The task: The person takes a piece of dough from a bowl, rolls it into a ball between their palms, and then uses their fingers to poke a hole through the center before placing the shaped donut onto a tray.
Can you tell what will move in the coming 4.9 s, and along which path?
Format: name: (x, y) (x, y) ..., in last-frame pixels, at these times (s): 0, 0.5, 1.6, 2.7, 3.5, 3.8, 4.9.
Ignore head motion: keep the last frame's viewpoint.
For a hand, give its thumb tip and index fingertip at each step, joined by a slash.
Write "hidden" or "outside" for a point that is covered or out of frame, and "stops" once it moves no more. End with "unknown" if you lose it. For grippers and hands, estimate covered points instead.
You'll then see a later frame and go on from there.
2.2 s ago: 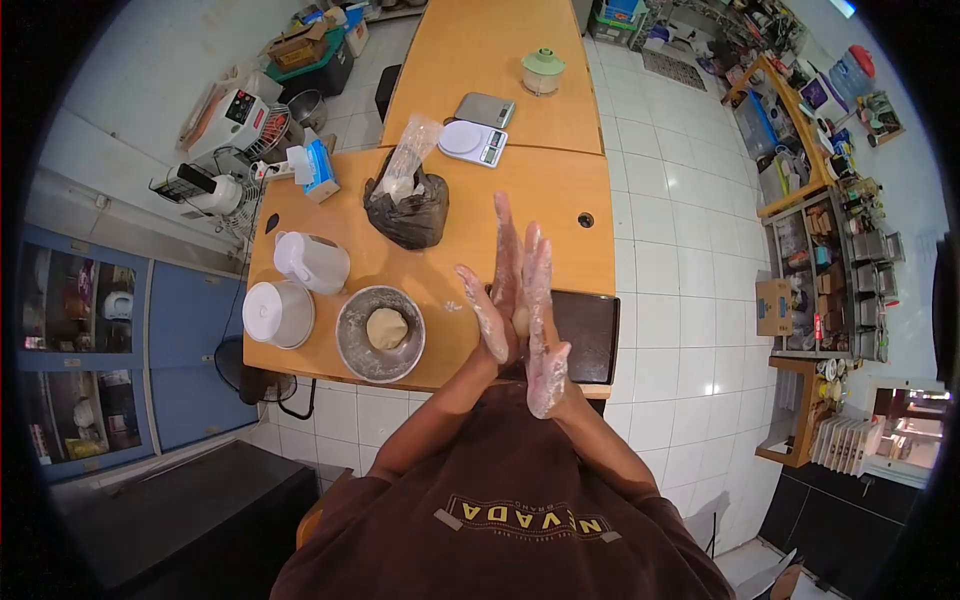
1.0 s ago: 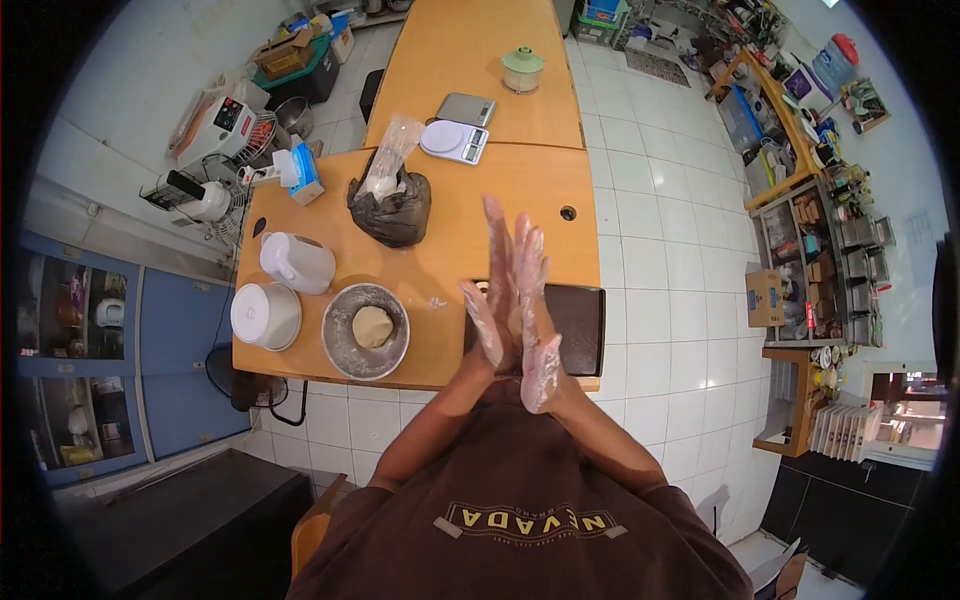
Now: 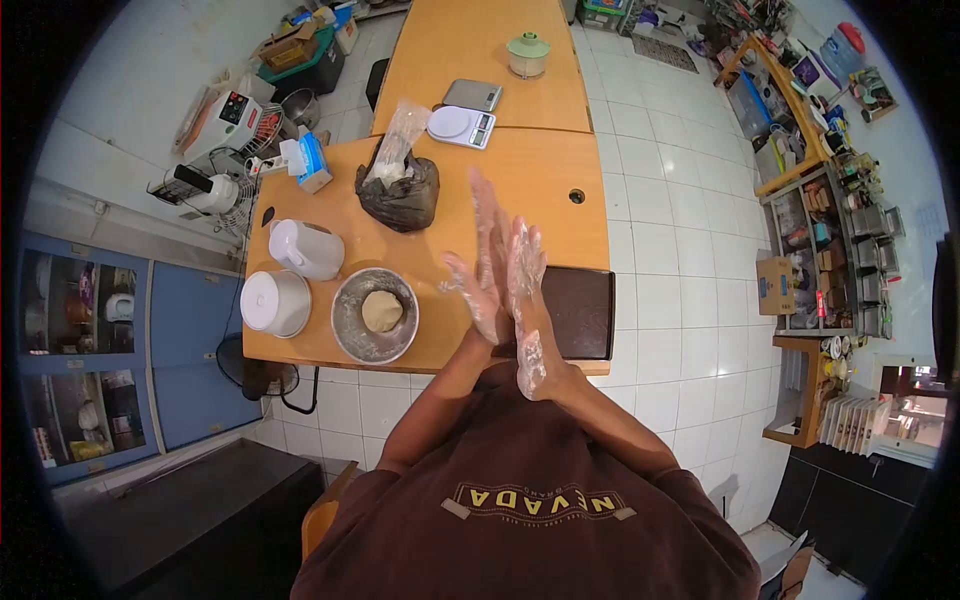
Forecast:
small dough ball: hidden hidden hidden (527, 304) (515, 315) (518, 313) (515, 321)
left hand: (435, 266)/(477, 181) (432, 252)/(488, 194) (470, 284)/(521, 220) (494, 254)/(551, 238) (489, 258)/(546, 240) (490, 253)/(544, 235) (459, 267)/(513, 218)
right hand: (527, 336)/(516, 237) (526, 338)/(511, 237) (538, 308)/(530, 215) (532, 318)/(527, 295) (527, 327)/(521, 306) (531, 329)/(522, 301) (521, 313)/(512, 224)

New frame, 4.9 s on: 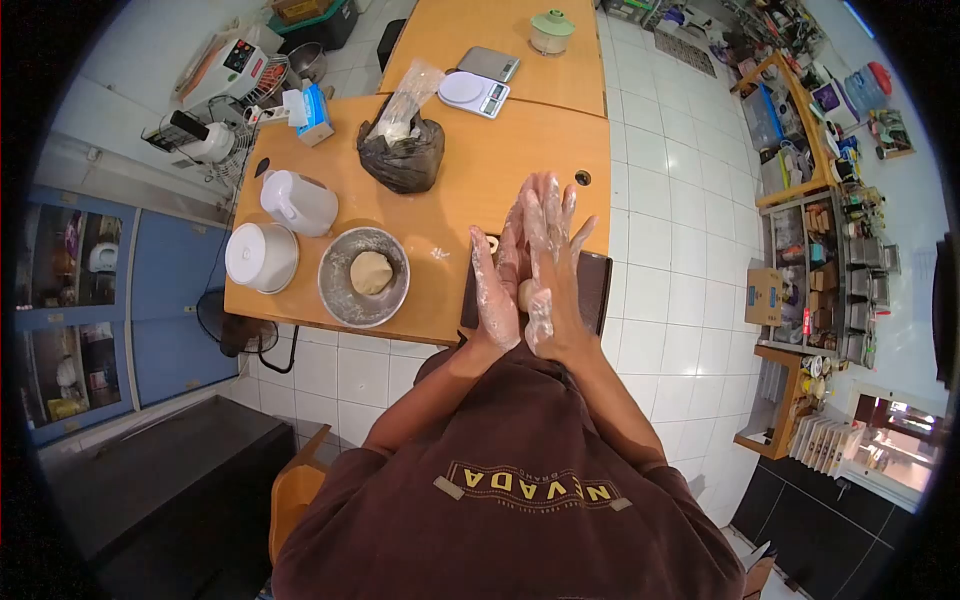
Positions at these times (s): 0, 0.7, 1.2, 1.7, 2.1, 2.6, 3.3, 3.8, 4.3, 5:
small dough ball: (526, 295) (536, 297) (542, 296) hidden hidden hidden hidden (552, 306) (560, 291) (538, 272)
left hand: (473, 231)/(532, 188) (456, 317)/(507, 170) (473, 275)/(511, 160) (481, 247)/(533, 178) (463, 235)/(518, 183) (500, 261)/(544, 193) (463, 279)/(538, 181) (501, 282)/(553, 196) (504, 228)/(583, 191) (482, 206)/(541, 172)
right hand: (537, 287)/(533, 194) (579, 324)/(570, 188) (573, 344)/(563, 211) (565, 328)/(539, 220) (550, 334)/(534, 229) (575, 300)/(559, 196) (546, 314)/(548, 213) (580, 300)/(586, 188) (578, 293)/(596, 179) (536, 293)/(541, 252)

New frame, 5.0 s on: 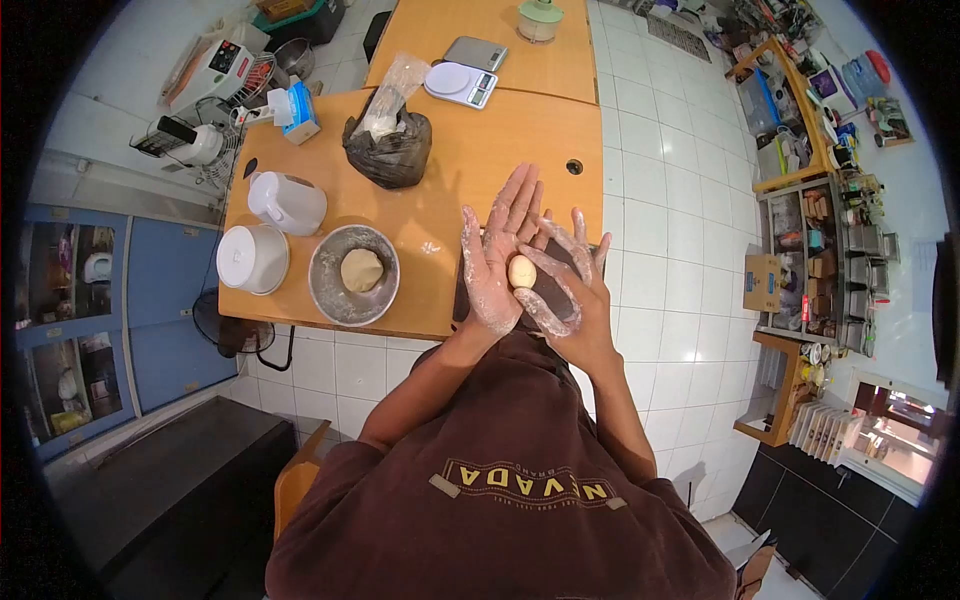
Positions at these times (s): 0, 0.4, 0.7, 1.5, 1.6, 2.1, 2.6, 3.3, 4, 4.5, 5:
small dough ball: (521, 273) (527, 267) (549, 262) (535, 258) (533, 259) (525, 261) (522, 261) (510, 261) stops
left hand: (460, 208)/(522, 169) (482, 212)/(536, 197) (514, 240)/(547, 238) (522, 268)/(520, 248) (523, 272)/(519, 251) (515, 269)/(520, 243) (509, 265)/(515, 246) (514, 277)/(519, 246) (510, 281)/(503, 248) (504, 271)/(505, 243) (506, 269)/(503, 244)
right hand: (520, 293)/(524, 252) (525, 286)/(533, 254) (542, 280)/(553, 248) (555, 272)/(559, 258) (555, 273)/(558, 259) (545, 274)/(550, 258) (543, 276)/(548, 257) (530, 276)/(539, 260) stops

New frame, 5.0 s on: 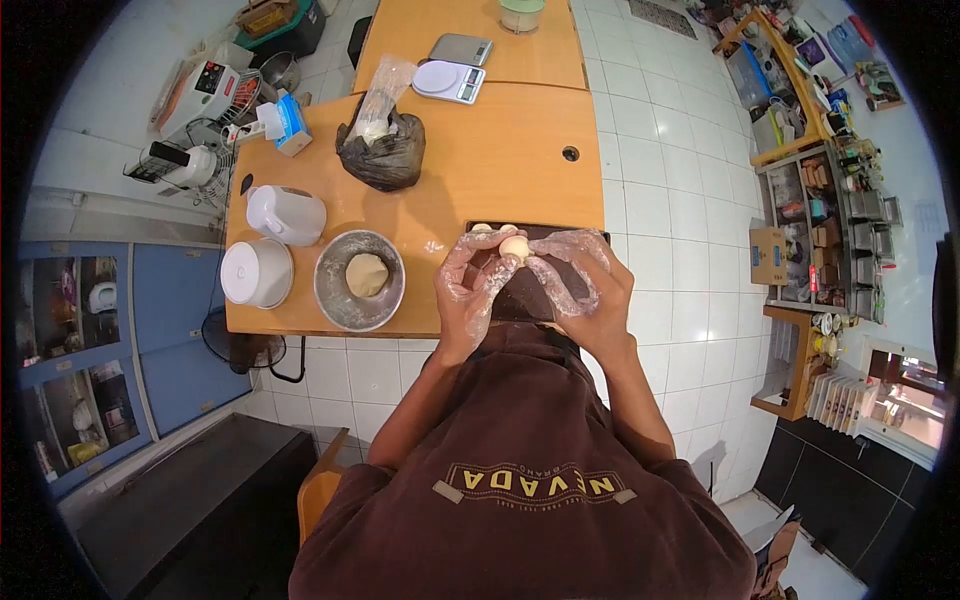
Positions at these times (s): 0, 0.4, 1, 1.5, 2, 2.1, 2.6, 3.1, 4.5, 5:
small dough ball: (514, 249) (516, 248) (518, 246) (520, 244) (519, 245) (519, 245) (516, 249) (524, 264) (530, 268) (535, 269)
left hand: (511, 260)/(506, 235) (509, 257)/(511, 235) (512, 255)/(509, 231) (515, 254)/(511, 230) (515, 255)/(510, 231) (515, 254)/(509, 230) (504, 249)/(511, 230) (499, 256)/(514, 242) (513, 258)/(527, 254) (517, 258)/(538, 256)
right hand: (539, 265)/(543, 247) (538, 263)/(543, 244) (541, 254)/(546, 238) (544, 251)/(548, 239) (543, 254)/(547, 242) (542, 254)/(547, 242) (545, 258)/(549, 243) (537, 280)/(540, 250) (551, 288)/(549, 255) (553, 275)/(552, 252)

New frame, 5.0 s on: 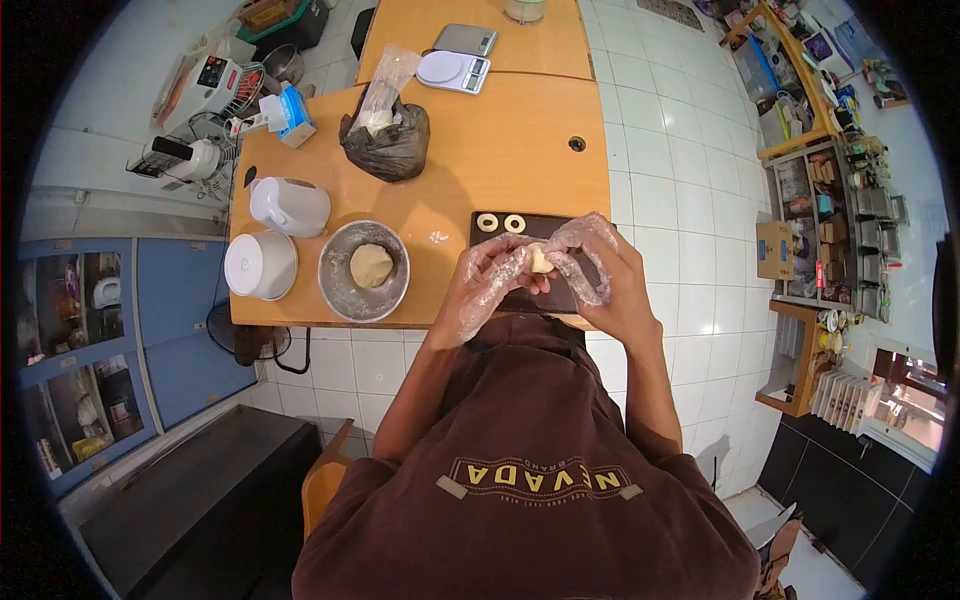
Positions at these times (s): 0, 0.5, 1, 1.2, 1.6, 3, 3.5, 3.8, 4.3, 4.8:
small dough ball: (540, 259) (534, 261) (531, 258) (533, 259) (535, 258) (531, 247) (519, 235) (523, 238) stops
left hand: (521, 248)/(543, 246) (514, 247)/(542, 262) (511, 246)/(539, 257) (514, 246)/(540, 258) (513, 246)/(538, 251) (513, 248)/(529, 240) (509, 254)/(514, 214) (516, 266)/(510, 223) (527, 261)/(519, 222) (507, 244)/(514, 221)

